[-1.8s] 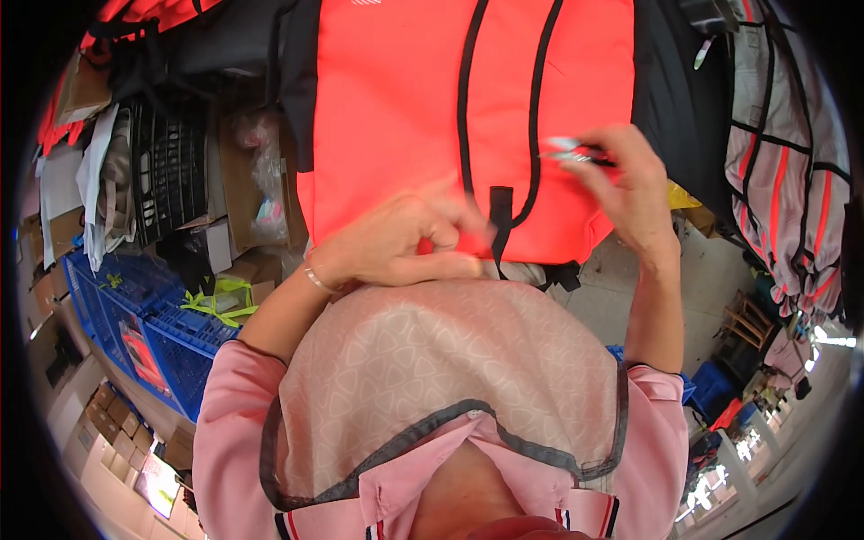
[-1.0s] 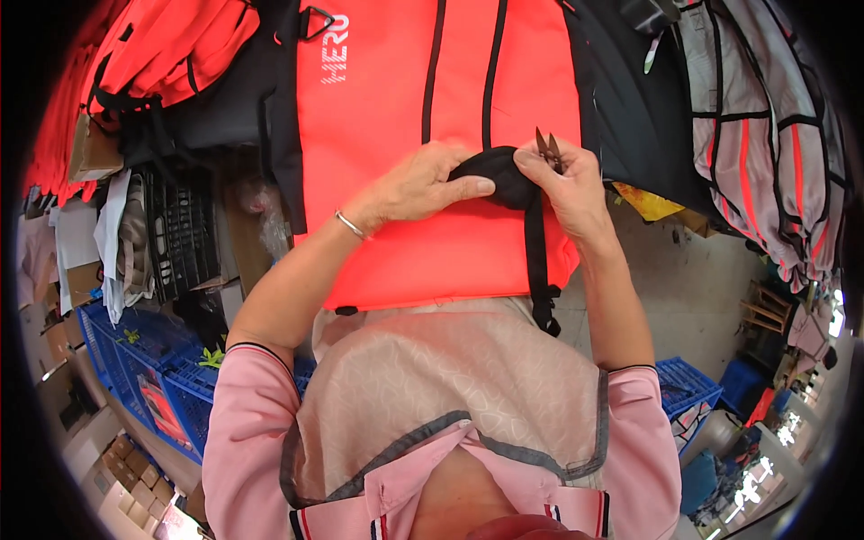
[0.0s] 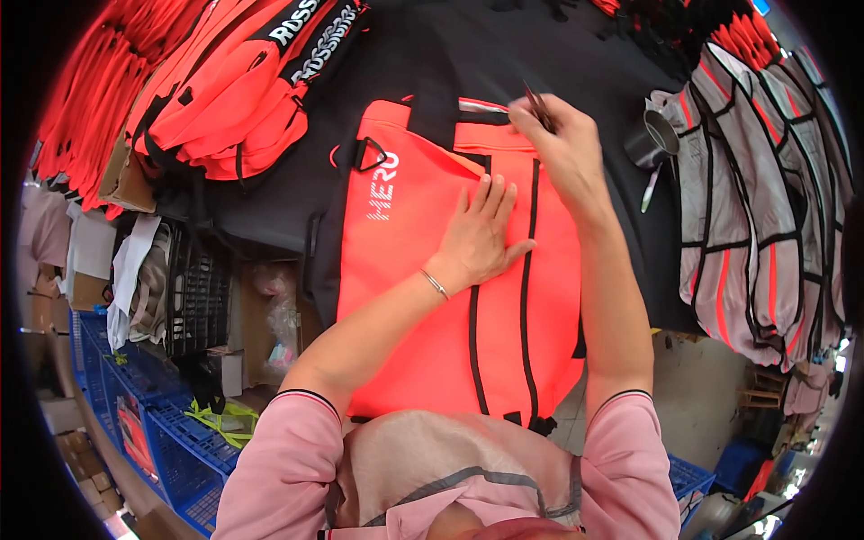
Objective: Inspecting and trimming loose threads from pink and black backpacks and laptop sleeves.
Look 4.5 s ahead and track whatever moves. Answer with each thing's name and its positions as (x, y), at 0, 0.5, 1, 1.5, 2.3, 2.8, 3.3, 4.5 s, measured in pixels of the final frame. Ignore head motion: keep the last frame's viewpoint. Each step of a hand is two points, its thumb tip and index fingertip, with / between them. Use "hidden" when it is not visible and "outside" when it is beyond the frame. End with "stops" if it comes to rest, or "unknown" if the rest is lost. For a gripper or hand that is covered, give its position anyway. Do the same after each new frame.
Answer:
neon pink and black backpack: (459, 263) (451, 254) (453, 260) (445, 256) (469, 278) (464, 275) (463, 271) (454, 286)
thread snips with orange cord: (540, 111) (509, 127) (511, 120) (487, 73) (589, 258) (519, 277) (526, 322) (569, 308)
left hand: (529, 240)/(508, 184) (428, 170)/(417, 158) (416, 106)/(398, 102) (409, 104)/(412, 117) (518, 294)/(516, 283) (477, 328)/(483, 310) (472, 324)/(481, 308) (436, 366)/(441, 350)
right hand: (517, 116)/(516, 125) (496, 124)/(499, 131) (498, 119)/(497, 128) (468, 77)/(470, 87) (554, 238)/(554, 235) (499, 284)/(493, 290) (515, 329)/(524, 316) (545, 311)/(556, 294)

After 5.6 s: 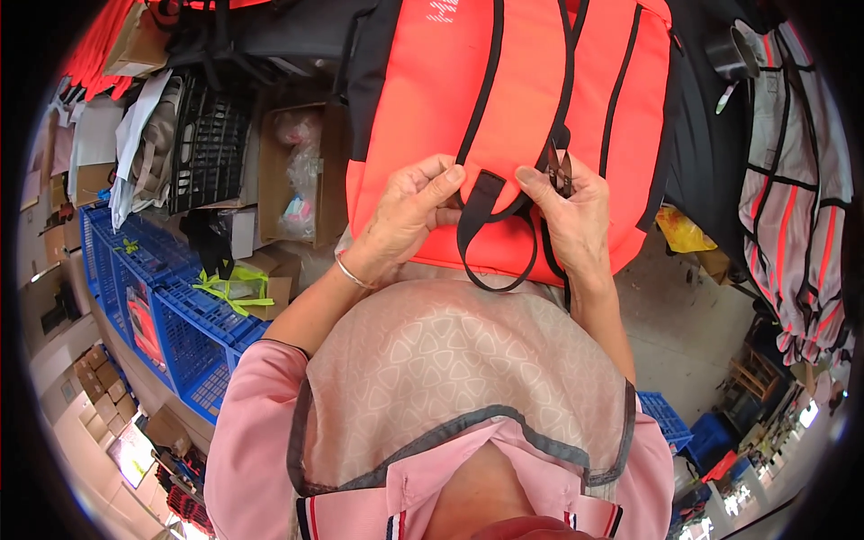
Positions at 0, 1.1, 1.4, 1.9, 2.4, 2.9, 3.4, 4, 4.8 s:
thread snips with orange cord: (560, 174) (554, 168) (497, 287) (589, 122) (598, 188) (575, 234) (516, 181) (514, 202) (496, 197)
left hand: (461, 172)/(472, 179) (465, 162)/(486, 176) (474, 155)/(490, 170) (461, 161)/(482, 170) (479, 182)/(488, 183) (484, 196)/(491, 181) (488, 198)/(485, 185) (442, 192)/(439, 167) (439, 179)/(440, 174)
right hand: (518, 170)/(542, 192) (512, 165)/(529, 170) (468, 285)/(483, 237) (562, 116)/(574, 117) (568, 187)/(581, 184) (544, 262)/(546, 210) (497, 208)/(522, 155) (478, 208)/(487, 209) (488, 212)/(500, 186)

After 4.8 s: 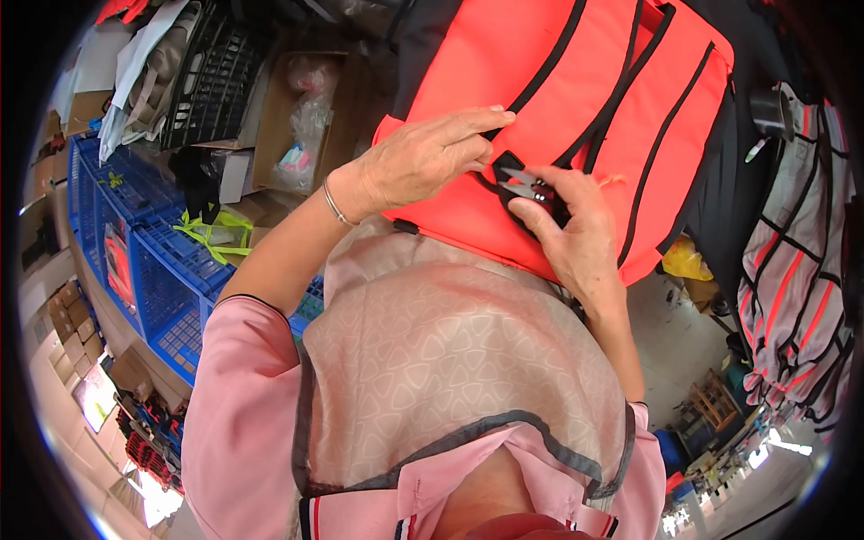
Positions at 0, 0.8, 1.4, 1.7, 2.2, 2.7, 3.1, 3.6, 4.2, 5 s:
thread snips with orange cord: (533, 189) (536, 224) (537, 251) (603, 214) (638, 171) (556, 190) (560, 189) (559, 190) (568, 184) (565, 185)
left hand: (476, 157)/(480, 152) (478, 162)/(483, 151) (474, 151)/(493, 103) (538, 189)/(579, 102) (556, 164)/(560, 141) (557, 156)/(560, 139) stops
right hand: (522, 203)/(539, 179) (520, 181)/(527, 178) (526, 256)/(540, 207) (604, 217)/(597, 190) (608, 180)/(634, 156) (576, 201)/(578, 192) (584, 193)/(587, 202) (582, 194)/(589, 203) (578, 204)/(587, 184) (589, 199)/(590, 185)

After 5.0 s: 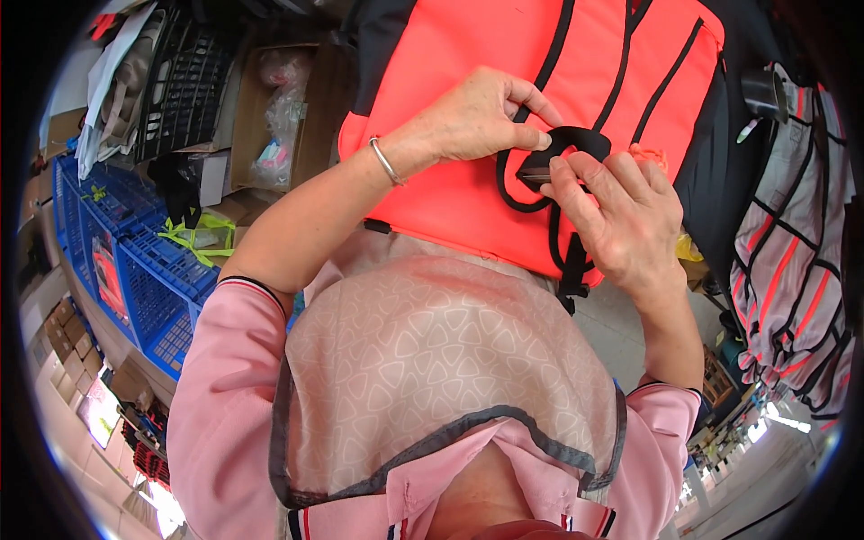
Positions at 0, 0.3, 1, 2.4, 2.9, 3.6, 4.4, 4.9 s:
neon pink and black backpack: (537, 111) (537, 111) (538, 109) (533, 106) (535, 107) (536, 100) (552, 68) (520, 69)
thread snips with orange cord: (543, 174) (540, 178) (549, 167) (537, 171) (541, 155) (534, 242) (731, 129) (731, 129)
white and green toothbrush: (747, 131) (747, 131) (747, 131) (747, 131) (747, 131) (747, 131) (758, 124) (779, 161)
left hand: (538, 142)/(544, 126) (539, 143)/(545, 127) (548, 140)/(553, 124) (541, 134)/(545, 119) (543, 127)/(550, 117) (541, 132)/(543, 117) (325, 46)/(339, 22) (343, 132)/(310, 71)
right hand: (570, 188)/(570, 173) (568, 190)/(567, 179) (566, 182)/(578, 164) (562, 187)/(566, 186) (551, 171)/(565, 159) (539, 236)/(532, 201) (741, 119)/(745, 129) (757, 176)/(764, 174)

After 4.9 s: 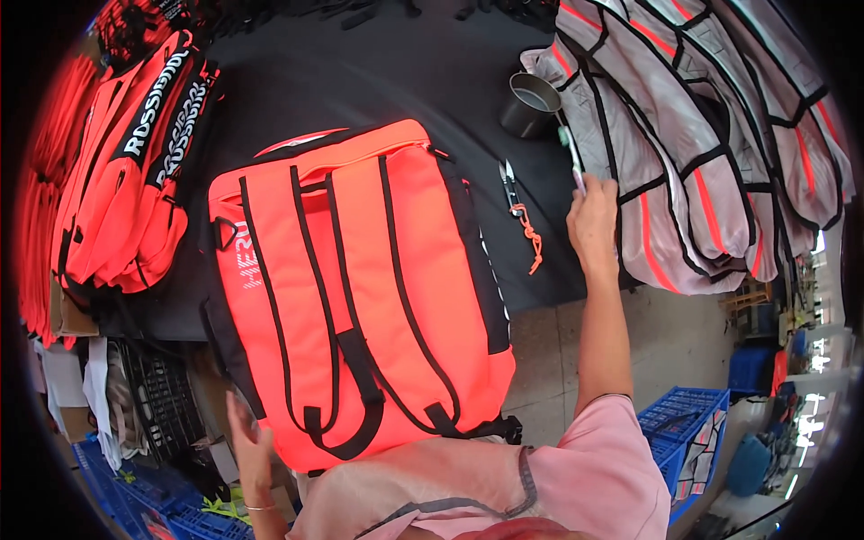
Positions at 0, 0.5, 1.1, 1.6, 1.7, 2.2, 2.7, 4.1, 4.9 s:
neon pink and black backpack: (358, 297) (324, 295) (309, 287) (312, 299) (309, 302) (315, 304) stops
white and green toothbrush: (574, 159) (547, 105) (561, 112) (434, 151) (406, 181) (343, 208) (388, 219) (271, 199) (306, 196)
left hand: (273, 423)/(233, 389) (218, 404)/(208, 367) (239, 278)/(228, 229) (369, 265)/(351, 212) (364, 280)/(349, 232) (361, 279)/(354, 241) (358, 282)/(350, 242) (285, 265)/(273, 226) (288, 260)/(275, 223)
right hand: (580, 186)/(585, 174) (566, 98)/(564, 98) (580, 118)/(583, 119) (477, 167)/(474, 155) (455, 189)/(449, 174) (398, 205)/(401, 203) (448, 214)/(451, 212) (318, 193)/(318, 189) (357, 191)/(354, 187)

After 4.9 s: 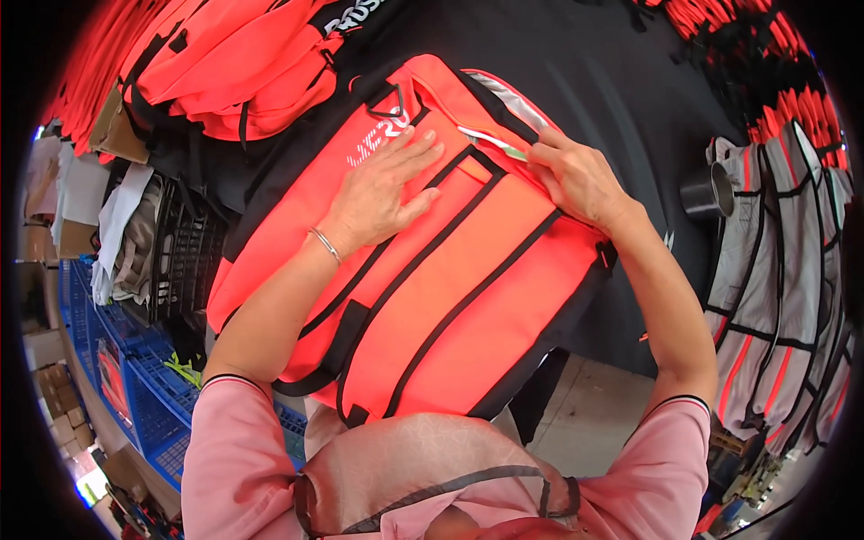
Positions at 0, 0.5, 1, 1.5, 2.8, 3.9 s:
neon pink and black backpack: (412, 250) (419, 249) (418, 250) (429, 258) (226, 381) (424, 303)
white and green toothbrush: (502, 146) (557, 196) (574, 231) (648, 247) hidden hidden
left hand: (432, 194)/(436, 148) (465, 281)/(473, 226) (461, 280)/(472, 228) (450, 267)/(465, 221) (130, 315)/(103, 279) (259, 263)/(256, 231)
right hand: (546, 170)/(545, 164) (604, 217)/(602, 213) (614, 259)/(606, 250) (659, 287)/(663, 279) (659, 481)/(716, 397) (616, 291)/(621, 271)

